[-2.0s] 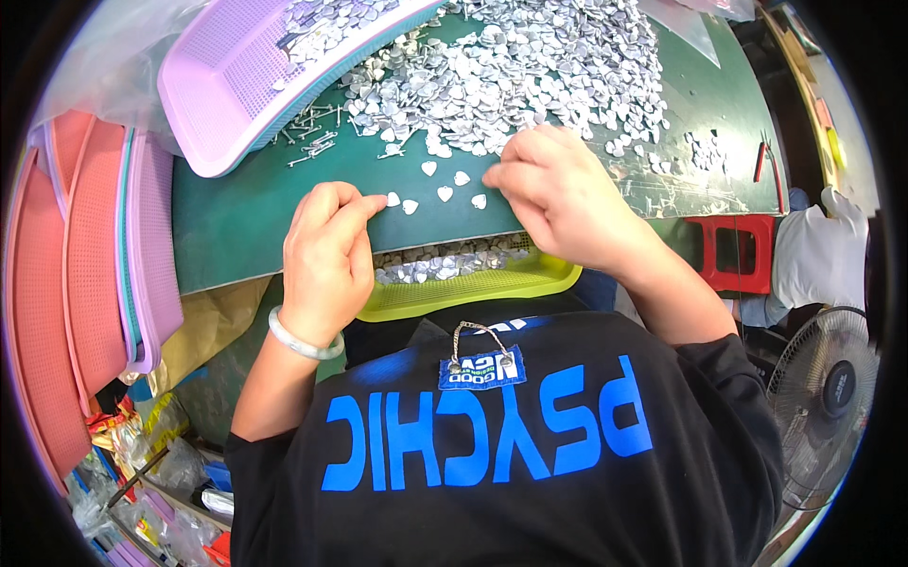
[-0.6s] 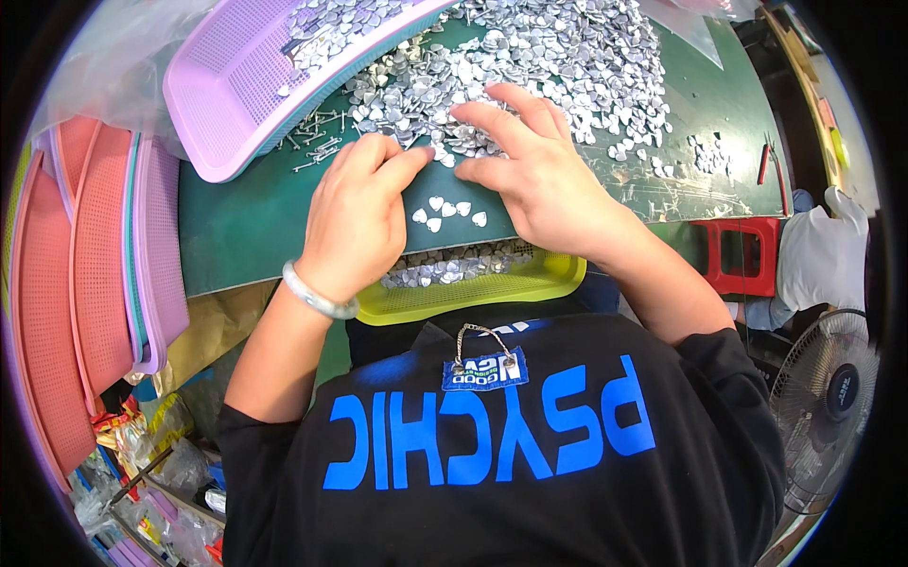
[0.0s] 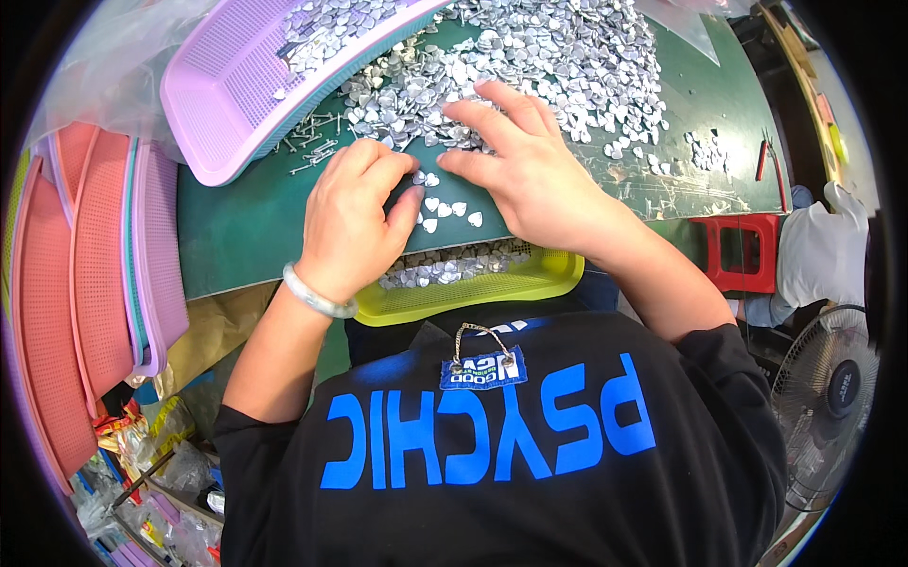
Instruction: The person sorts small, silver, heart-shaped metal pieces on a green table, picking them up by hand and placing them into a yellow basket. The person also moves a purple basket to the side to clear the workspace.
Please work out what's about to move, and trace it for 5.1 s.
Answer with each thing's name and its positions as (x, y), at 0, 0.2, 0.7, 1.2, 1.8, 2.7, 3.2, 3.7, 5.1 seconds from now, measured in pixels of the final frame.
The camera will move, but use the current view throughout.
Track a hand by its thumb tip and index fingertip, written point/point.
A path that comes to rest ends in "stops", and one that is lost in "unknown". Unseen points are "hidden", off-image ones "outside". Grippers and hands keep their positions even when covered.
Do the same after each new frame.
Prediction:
left hand: (407, 188)/(412, 174) (403, 193)/(405, 177) (400, 206)/(394, 178) (411, 199)/(412, 185) (446, 181)/(443, 171) (420, 187)/(422, 175) (421, 166)/(414, 162) (278, 85)/(276, 70) (438, 173)/(441, 160)
right hand: (488, 176)/(456, 165) (488, 178)/(451, 168) (481, 179)/(462, 162) (470, 174)/(465, 161) (478, 174)/(480, 162) (493, 192)/(494, 182) (488, 181)/(479, 173) (482, 171)/(468, 164) (499, 173)/(485, 160)

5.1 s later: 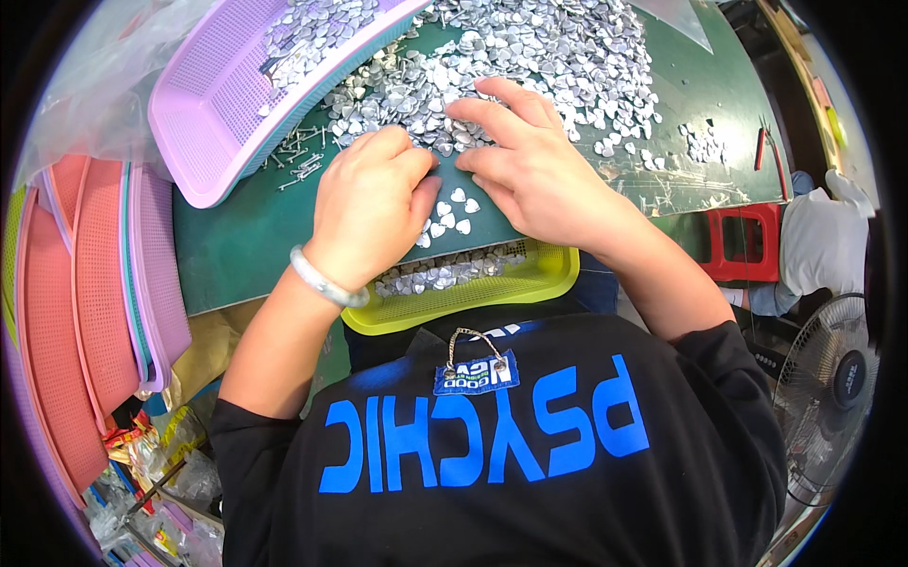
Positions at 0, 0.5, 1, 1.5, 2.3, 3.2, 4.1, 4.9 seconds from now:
left hand: (427, 181)/(428, 167) (428, 169)/(424, 163) (400, 168)/(409, 162) (429, 189)/(424, 181) (412, 191)/(442, 173) (407, 177)/(427, 163) (411, 204)/(449, 180) (455, 198)/(455, 184)
right hand: (488, 177)/(473, 165) (489, 173)/(470, 162) (503, 176)/(479, 166) (488, 172)/(472, 160) (495, 177)/(486, 166) (479, 178)/(475, 166) (384, 9)/(376, 2) (496, 193)/(493, 178)

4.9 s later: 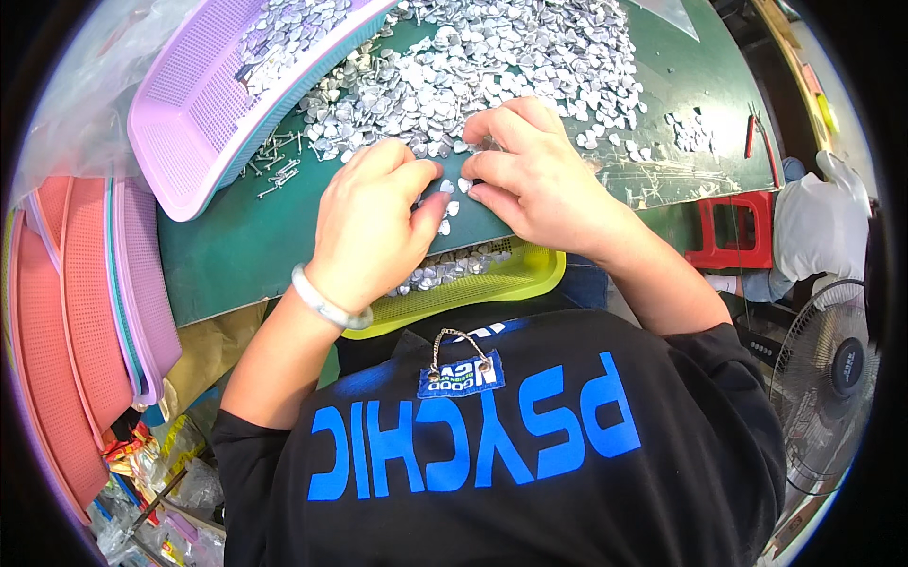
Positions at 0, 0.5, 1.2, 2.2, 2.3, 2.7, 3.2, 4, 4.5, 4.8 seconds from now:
small silver metal heart: (444, 228) (444, 228) (444, 228) (444, 228) (444, 228) (444, 228) (444, 228) (452, 246) stops
left hand: (434, 198)/(434, 184) (426, 207)/(429, 197) (426, 167)/(419, 167) (353, 241)/(378, 219) (341, 239)/(365, 211) (325, 241)/(344, 214) (358, 232)/(361, 218) (434, 250)/(448, 213) (433, 239)/(444, 215) (435, 228)/(448, 205)
right hand: (476, 191)/(472, 176) (476, 172)/(467, 159) (472, 188)/(468, 178) (505, 196)/(472, 175) (502, 197)/(467, 176) (503, 177)/(472, 162) (521, 175)/(496, 164) (485, 187)/(479, 176) (478, 205)/(471, 194) (486, 172)/(483, 160)

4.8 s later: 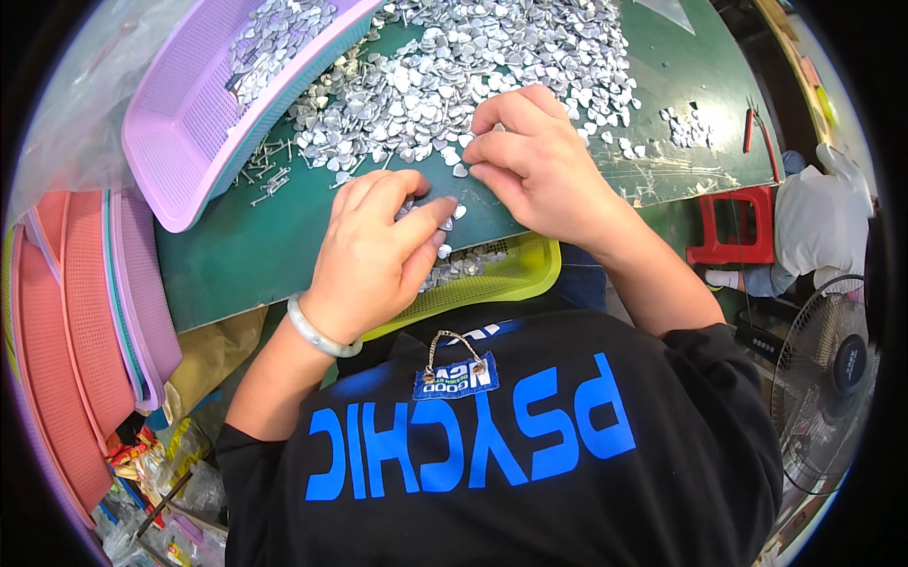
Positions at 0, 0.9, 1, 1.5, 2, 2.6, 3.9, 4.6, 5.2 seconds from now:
left hand: (427, 232)/(440, 208) (378, 169)/(406, 157) (380, 170)/(406, 157) (381, 175)/(408, 159) (352, 176)/(376, 163) (384, 182)/(402, 158) (387, 163)/(388, 155) (418, 167)/(416, 155) (392, 188)/(398, 162)
right hand: (478, 174)/(475, 162) (480, 181)/(476, 168) (475, 183)/(473, 171) (469, 189)/(462, 178) (496, 180)/(483, 173) (472, 172)/(442, 160) (458, 182)/(461, 176) (453, 168)/(439, 160) (440, 187)/(433, 178)

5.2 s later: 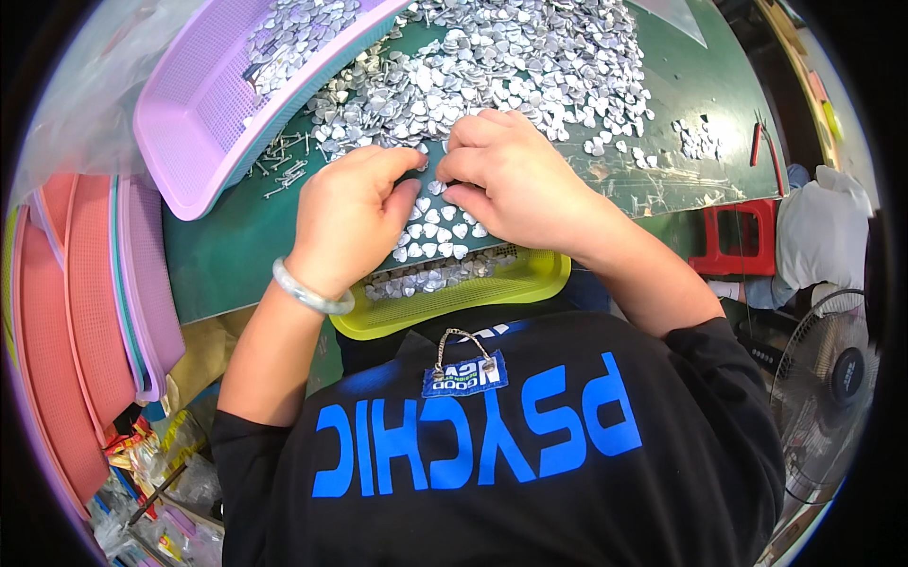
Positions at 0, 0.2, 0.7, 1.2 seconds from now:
left hand: (408, 186)/(415, 161) (412, 185)/(416, 163) (403, 181)/(402, 172) (392, 177)/(398, 167)

